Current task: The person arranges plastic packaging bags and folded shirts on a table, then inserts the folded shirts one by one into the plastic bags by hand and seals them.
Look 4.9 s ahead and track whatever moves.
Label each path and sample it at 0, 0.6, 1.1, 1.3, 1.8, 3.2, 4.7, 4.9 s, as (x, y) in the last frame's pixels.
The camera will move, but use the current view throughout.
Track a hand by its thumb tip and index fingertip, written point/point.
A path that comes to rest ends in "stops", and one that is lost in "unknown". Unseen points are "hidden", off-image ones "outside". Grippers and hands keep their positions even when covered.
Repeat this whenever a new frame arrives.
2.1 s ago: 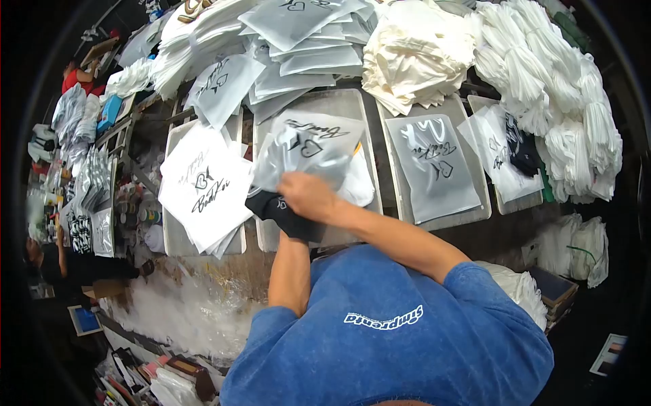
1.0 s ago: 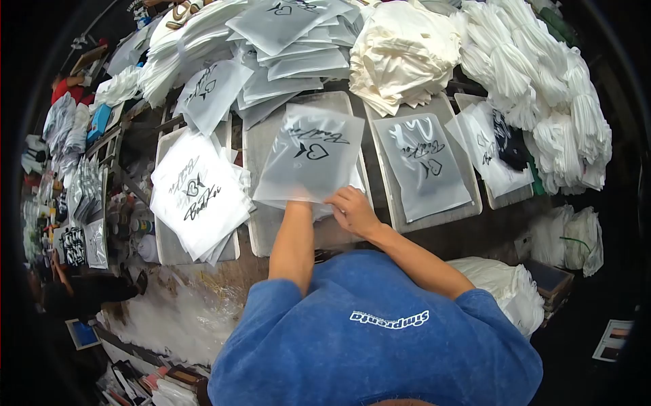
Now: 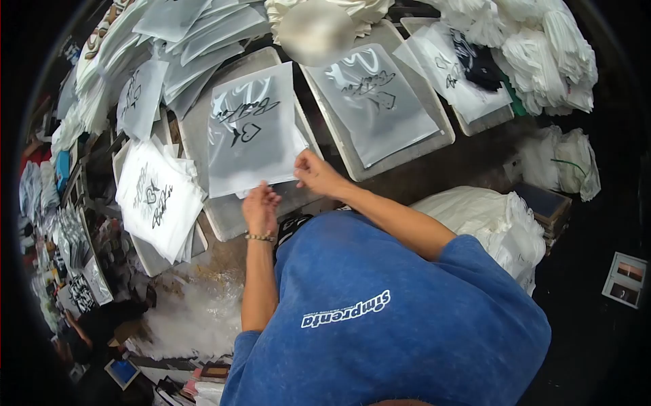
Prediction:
frosted plastic bag with black logo: (252, 130) (274, 106) (351, 92) (357, 88) stops
folded black printed shirt: (250, 132) (274, 109) (351, 92) (356, 89) stops
folded white shirt with yellow print: (299, 142) (299, 142) (257, 138) (255, 137) (252, 139) (260, 136) (245, 148) (245, 148)
left hand: (261, 183)/(263, 187) (247, 121)/(243, 125) (255, 170)/(241, 165) (246, 171)/(230, 166) (232, 163)/(231, 163) (261, 171)/(255, 163) (281, 160)/(283, 129) (272, 155)/(278, 131)
right hand: (295, 170)/(297, 163) (314, 94)/(322, 87) (374, 92)/(381, 83) (292, 152)/(297, 131) (280, 173)/(275, 141) (347, 117)/(351, 103) (486, 62)/(486, 71) (483, 62)/(487, 71)

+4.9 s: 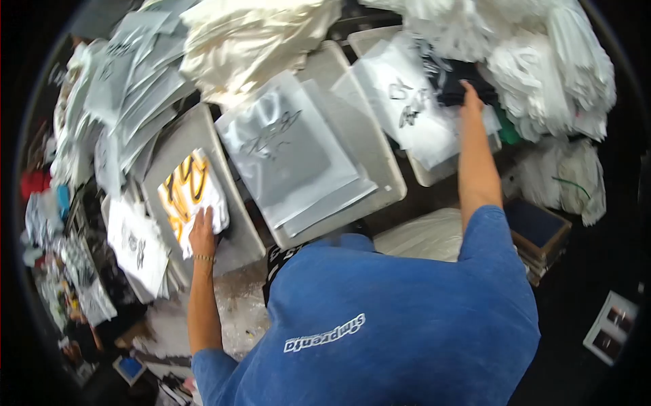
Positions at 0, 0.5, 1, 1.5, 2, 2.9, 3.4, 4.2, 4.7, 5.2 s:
folded black printed shirt: (455, 79) (461, 69) (139, 219) (173, 222) (125, 271) stops
frosted plastic bag with black logo: (137, 246) (137, 246) (137, 246) (135, 246) (150, 260) (134, 276) (134, 293) (121, 275) (127, 263) (125, 265)
left hand: (207, 225)/(208, 205) (230, 234)/(206, 203) (150, 216)/(155, 197) (154, 258)/(150, 257) (151, 292)/(150, 289) (122, 280)/(120, 278) (114, 306)/(112, 304) (105, 304)/(103, 304) (121, 280)/(121, 275) (103, 272)/(102, 269)
right hand: (461, 80)/(468, 90) (474, 66)/(466, 62) (182, 199)/(188, 185) (225, 222)/(236, 221) (132, 213)/(143, 209) (112, 261)/(110, 252) (111, 289)/(108, 283) (105, 260)/(102, 259) (94, 258)/(92, 259) (101, 266)/(99, 264)

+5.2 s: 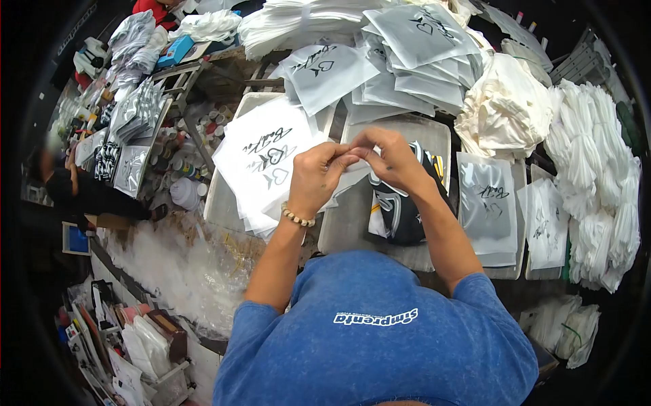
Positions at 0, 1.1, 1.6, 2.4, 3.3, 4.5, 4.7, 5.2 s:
folded black printed shirt: (403, 201) (403, 201) (403, 201) (413, 210) (399, 188) (338, 238) (329, 267) (306, 243)
frosted plastic bag with black logo: (341, 178) (348, 174) (418, 110) (399, 149) (405, 155) (373, 199) (372, 225) (401, 160)
left hand: (354, 157)/(347, 152) (342, 167)/(335, 168) (360, 113)/(367, 100) (389, 180)/(384, 179) (407, 191)/(405, 177) (343, 215)/(346, 207) (330, 249)/(334, 240) (305, 235)/(308, 225)
right hand: (359, 150)/(358, 145) (369, 133)/(387, 123) (472, 121)/(473, 101) (446, 177)/(444, 175) (435, 188)/(436, 182) (437, 196)/(436, 190) (425, 191)/(428, 188) (454, 173)/(453, 172)

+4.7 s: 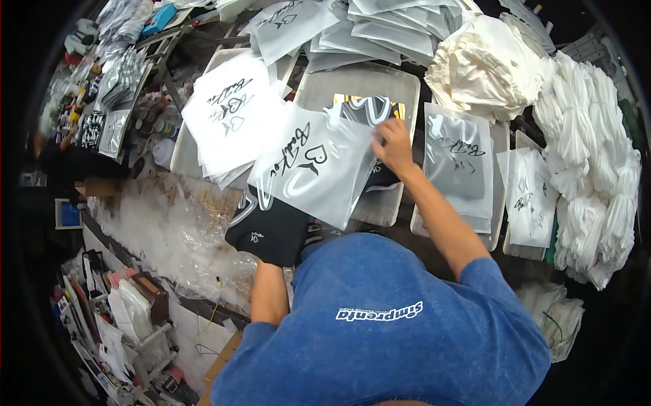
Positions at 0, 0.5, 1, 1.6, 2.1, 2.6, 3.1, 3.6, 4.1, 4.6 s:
folded black printed shirt: (273, 211) (245, 182) (328, 209) (332, 174) (337, 140) (355, 140) (373, 140) (387, 142) (399, 144) (403, 135)
frosted plastic bag with black logo: (313, 165) (338, 96) (371, 119) (380, 141) (362, 125) (379, 124) (378, 135) (392, 140) (403, 144) (409, 135)
left hand: (273, 191)/(279, 183) (244, 174)/(250, 165) (314, 195)/(322, 188) (325, 163)/(334, 155) (326, 126)/(335, 118) unknown
right hand: (373, 132)/(376, 128) (399, 108)/(395, 106) (388, 157)/(373, 142) (375, 185)/(367, 169) (366, 168)/(352, 158) (383, 183)/(377, 167) (398, 194)/(399, 198) (434, 182)/(432, 190) (386, 199)/(386, 206) (472, 137)/(469, 138)

